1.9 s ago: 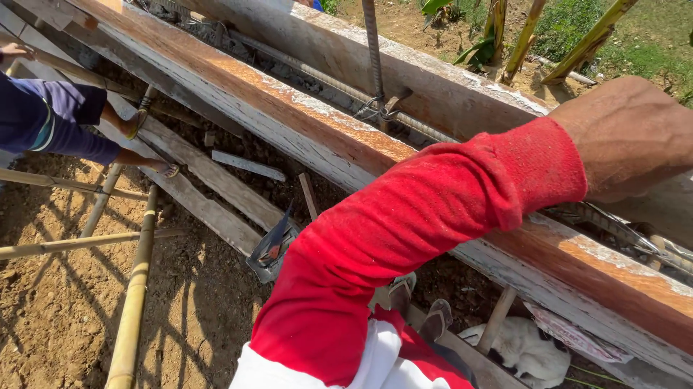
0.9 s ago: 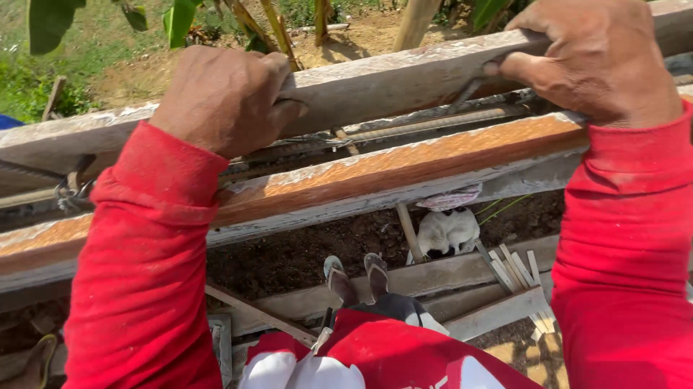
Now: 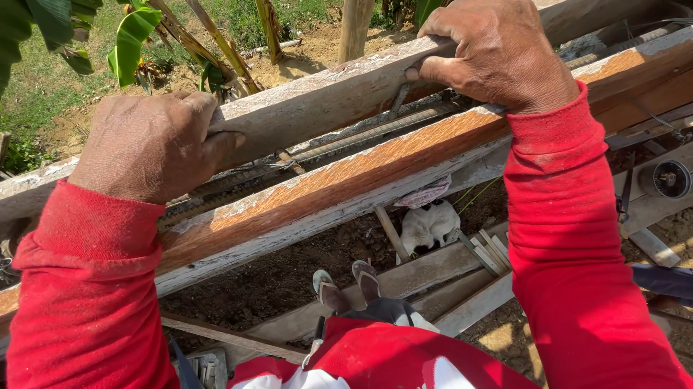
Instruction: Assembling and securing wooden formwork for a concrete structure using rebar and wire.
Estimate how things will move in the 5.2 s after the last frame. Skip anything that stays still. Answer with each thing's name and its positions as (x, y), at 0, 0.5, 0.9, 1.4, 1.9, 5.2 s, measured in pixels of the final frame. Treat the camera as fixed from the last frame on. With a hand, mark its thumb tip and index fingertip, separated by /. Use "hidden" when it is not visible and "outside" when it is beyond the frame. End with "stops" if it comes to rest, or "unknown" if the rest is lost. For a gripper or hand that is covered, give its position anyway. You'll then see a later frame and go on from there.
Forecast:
weathered gray wooden formwork board: (316, 102) (314, 99) (315, 100) (313, 101) (312, 101) (294, 101)
right hand: (412, 68)/(430, 45) (421, 67)/(441, 39) (423, 67)/(441, 29) (421, 68)/(438, 31) (421, 68)/(442, 37) (417, 66)/(432, 50)

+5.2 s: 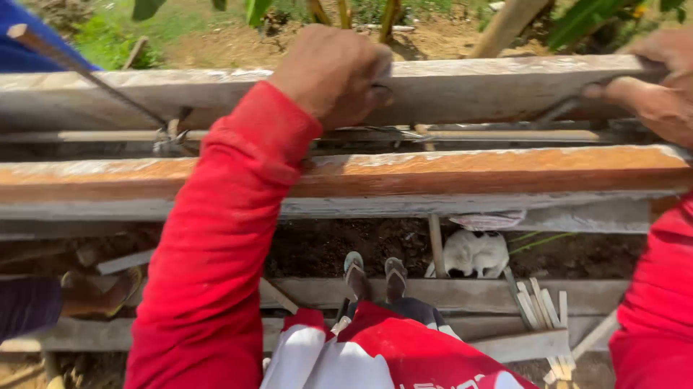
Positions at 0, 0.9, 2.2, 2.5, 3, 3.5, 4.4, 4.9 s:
weathered gray wooden formwork board: (460, 90) (486, 96) (480, 93) (476, 92) (473, 90) (469, 89) (501, 89) (505, 89)
left hand: (398, 104)/(371, 86) (389, 103)/(353, 81) (376, 106)/(341, 85) (373, 104)/(337, 85) (370, 102)/(330, 83) (425, 107)/(403, 58) (484, 100)/(466, 65) (486, 98)/(464, 67)
right hand: (599, 99)/(625, 88) (595, 95)/(623, 73) (587, 102)/(621, 76) (586, 101)/(619, 77) (582, 96)/(615, 75) (570, 91)/(598, 69) (547, 96)/(587, 72) (550, 94)/(587, 70)

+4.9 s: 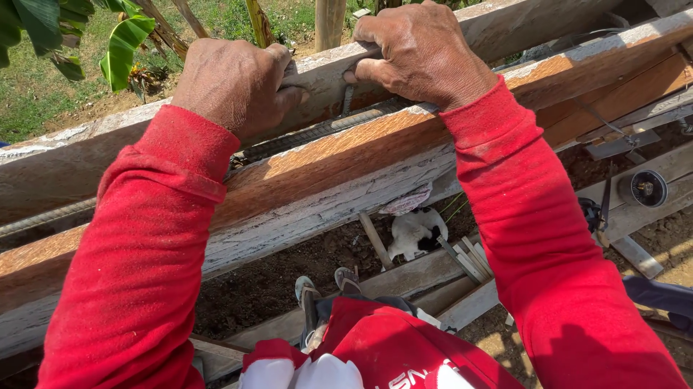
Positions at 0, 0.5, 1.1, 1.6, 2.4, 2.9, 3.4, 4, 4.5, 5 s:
right hand: (351, 74)/(367, 45) (365, 68)/(378, 48) (360, 71)/(373, 37) stops

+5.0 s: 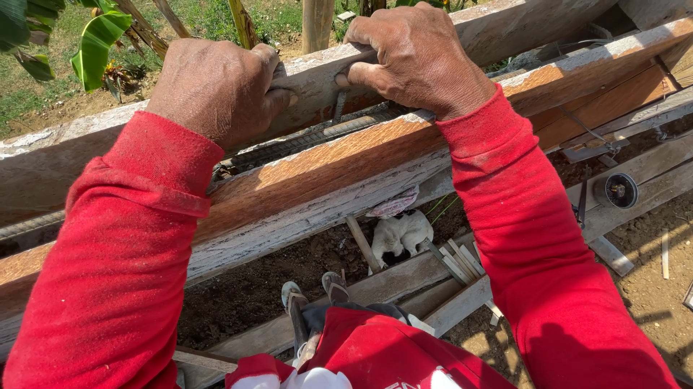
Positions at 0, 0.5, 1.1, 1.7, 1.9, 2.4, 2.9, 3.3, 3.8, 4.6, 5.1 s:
left hand: (291, 96)/(258, 71) (291, 97)/(260, 78) (293, 98)/(263, 78) (294, 101)/(266, 76) (294, 101)/(268, 76) (293, 98)/(269, 72) (294, 98)/(267, 73) (295, 98)/(268, 70) (303, 91)/(274, 68) (297, 93)/(264, 70) (296, 95)/(264, 69)
right hand: (343, 77)/(358, 47) (347, 73)/(354, 44) (349, 77)/(357, 47) (351, 82)/(368, 57) (345, 85)/(364, 56) (351, 79)/(370, 58) (349, 82)/(365, 52) (351, 83)/(372, 53) (365, 71)/(381, 49) (359, 69)/(370, 46) (353, 74)/(367, 46)

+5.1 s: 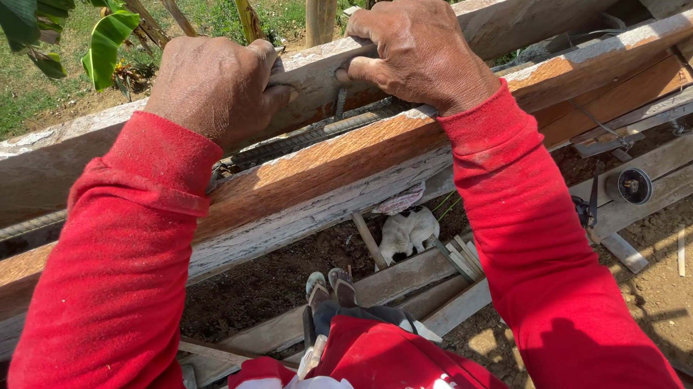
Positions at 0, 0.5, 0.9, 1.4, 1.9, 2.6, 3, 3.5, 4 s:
weathered gray wooden formwork board: (306, 78) (309, 80) (308, 81) (306, 81) (298, 86) (321, 88) (309, 87) stops
left hand: (292, 95)/(258, 69) (295, 91)/(259, 68) (292, 93)/(255, 71) (292, 96)/(259, 72) (288, 95)/(256, 75) (306, 95)/(286, 73) (284, 106)/(249, 70) (279, 111)/(250, 77) (288, 110)/(253, 79)
right hand: (350, 71)/(362, 43) (350, 69)/(368, 43) (345, 72)/(367, 45) (342, 76)/(362, 41) (337, 75)/(361, 42) (357, 78)/(382, 51) (350, 75)/(375, 48) (350, 77)/(374, 46) (349, 81)/(377, 52)

